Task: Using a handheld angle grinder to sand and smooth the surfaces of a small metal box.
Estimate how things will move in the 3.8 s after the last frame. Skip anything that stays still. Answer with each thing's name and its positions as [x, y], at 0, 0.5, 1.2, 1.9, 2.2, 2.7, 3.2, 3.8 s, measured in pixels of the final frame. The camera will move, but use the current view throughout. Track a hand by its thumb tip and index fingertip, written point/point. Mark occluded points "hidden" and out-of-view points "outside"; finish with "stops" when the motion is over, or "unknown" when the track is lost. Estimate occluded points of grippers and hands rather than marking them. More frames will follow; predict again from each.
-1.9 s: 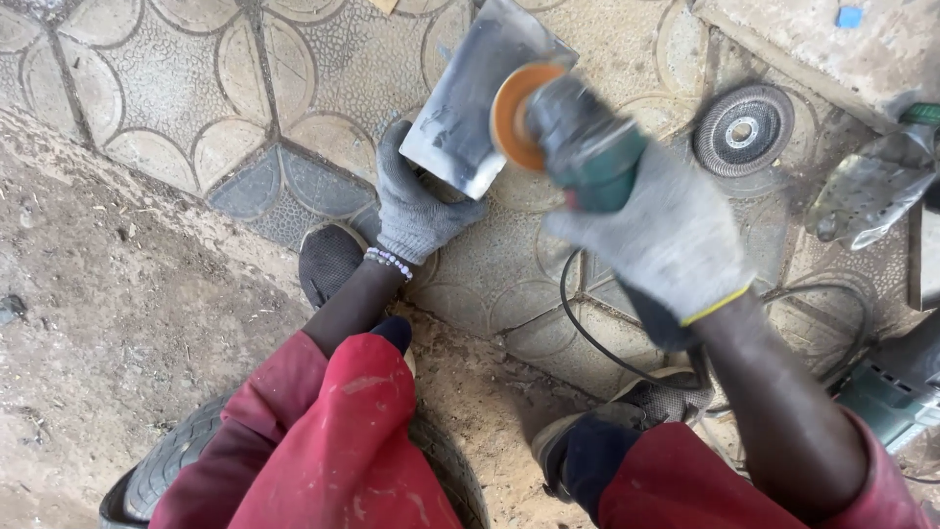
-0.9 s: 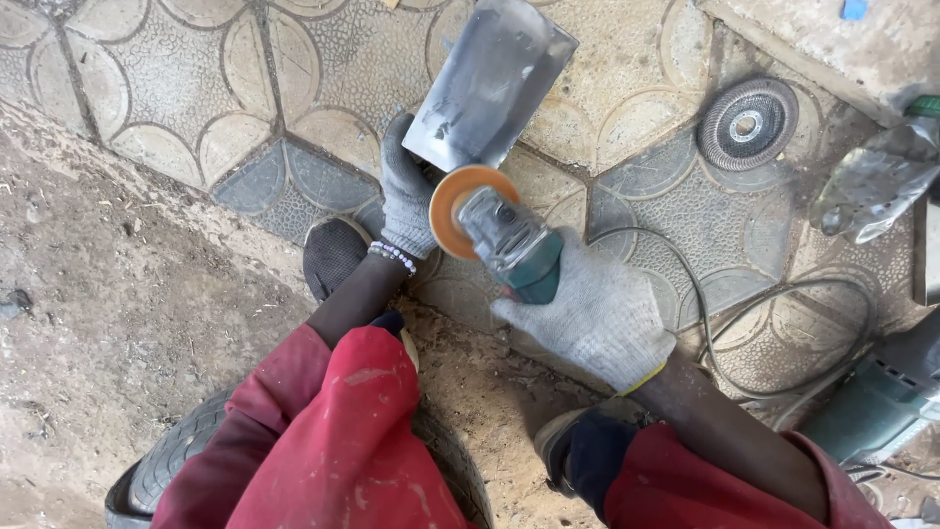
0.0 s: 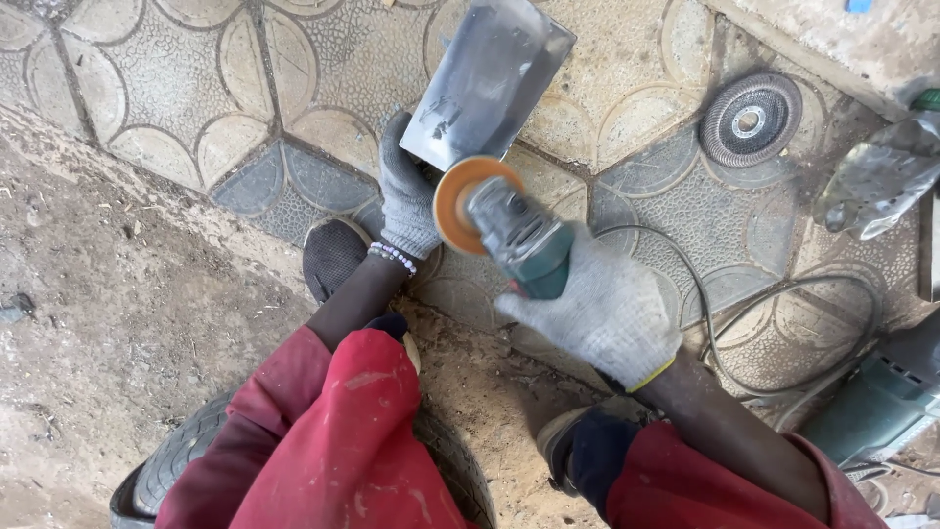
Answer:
green angle grinder with orange disc: [535, 257] [564, 187] [586, 240] [601, 198] [653, 150] [669, 115] [518, 218] [525, 208]
small grey metal box: [486, 82] [484, 88] [486, 64] [540, 65] [535, 72] [521, 60] [513, 45] [513, 41]
left hand: [475, 171]/[400, 114] [481, 184]/[400, 118] [501, 160]/[416, 100] [524, 162]/[450, 72] [524, 162]/[451, 71] [506, 155]/[449, 67] [395, 117]/[433, 74] [414, 156]/[452, 99]
right hand: [498, 302]/[558, 251] [522, 239]/[575, 188] [538, 286]/[591, 229] [549, 244]/[605, 202] [586, 193]/[651, 161] [606, 163]/[656, 133] [482, 265]/[547, 219] [479, 254]/[541, 201]

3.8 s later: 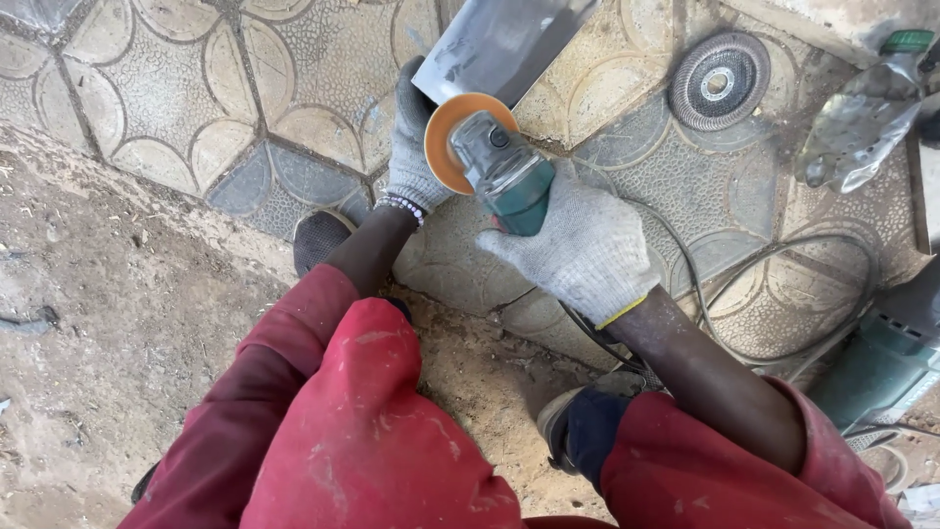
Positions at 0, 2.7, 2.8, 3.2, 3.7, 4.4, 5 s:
green angle grinder with orange disc: [517, 191] [551, 167] [597, 106] [521, 196] [573, 161] [543, 216] [524, 171]
small grey metal box: [504, 37] [522, 49] [519, 63] [527, 54] [528, 54] [537, 55] [531, 40]
left hand: [416, 158]/[448, 100] [455, 159]/[435, 118] [503, 152]/[446, 74] [508, 151]/[451, 72] [502, 144]/[447, 70] [479, 112]/[447, 67] [481, 112]/[442, 68]
right hand: [474, 239]/[534, 184] [516, 207]/[567, 171] [549, 162]/[614, 120] [541, 188]/[603, 158] [535, 209]/[592, 173] [515, 260]/[563, 209] [509, 220]/[567, 177]

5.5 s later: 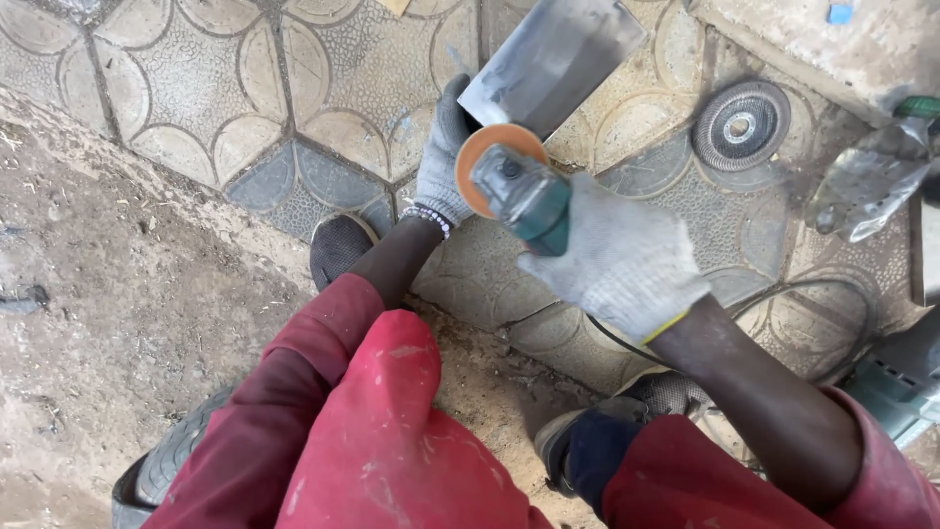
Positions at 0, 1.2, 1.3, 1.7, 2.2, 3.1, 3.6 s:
green angle grinder with orange disc: [539, 215] [547, 189] [600, 150] [621, 154] [676, 98] [644, 36] [628, 55]
small grey metal box: [551, 62] [538, 53] [543, 74] [542, 75] [536, 86] [541, 85] [531, 96]
left hand: [489, 131]/[458, 79] [488, 213]/[482, 131] [527, 172]/[466, 79] [522, 168]/[469, 85] [525, 164]/[474, 90] [519, 170]/[470, 81] [522, 169]/[465, 88]
right hand: [514, 259]/[570, 215] [515, 235]/[572, 200] [556, 195]/[612, 167] [578, 203]/[636, 151] [622, 152]/[676, 108] [590, 104]/[629, 76] [570, 120]/[619, 81]

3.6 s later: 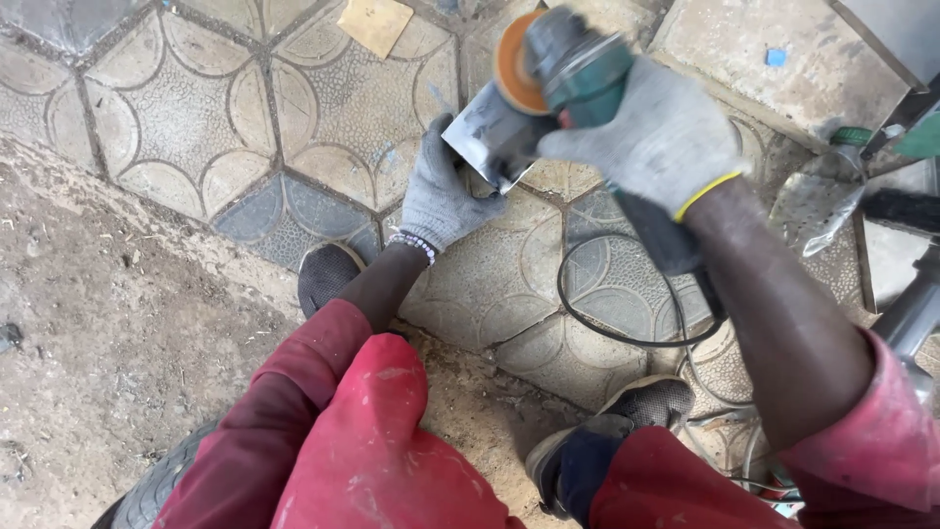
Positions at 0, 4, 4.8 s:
green angle grinder with orange disc: [593, 88] [546, 240] [566, 229]
small grey metal box: [508, 123] [528, 100] [530, 99]
left hand: [501, 191]/[446, 117] [450, 128]/[481, 107] [489, 172]/[457, 114]
right hand: [544, 146]/[587, 111] [513, 280]/[570, 242] [524, 270]/[575, 236]

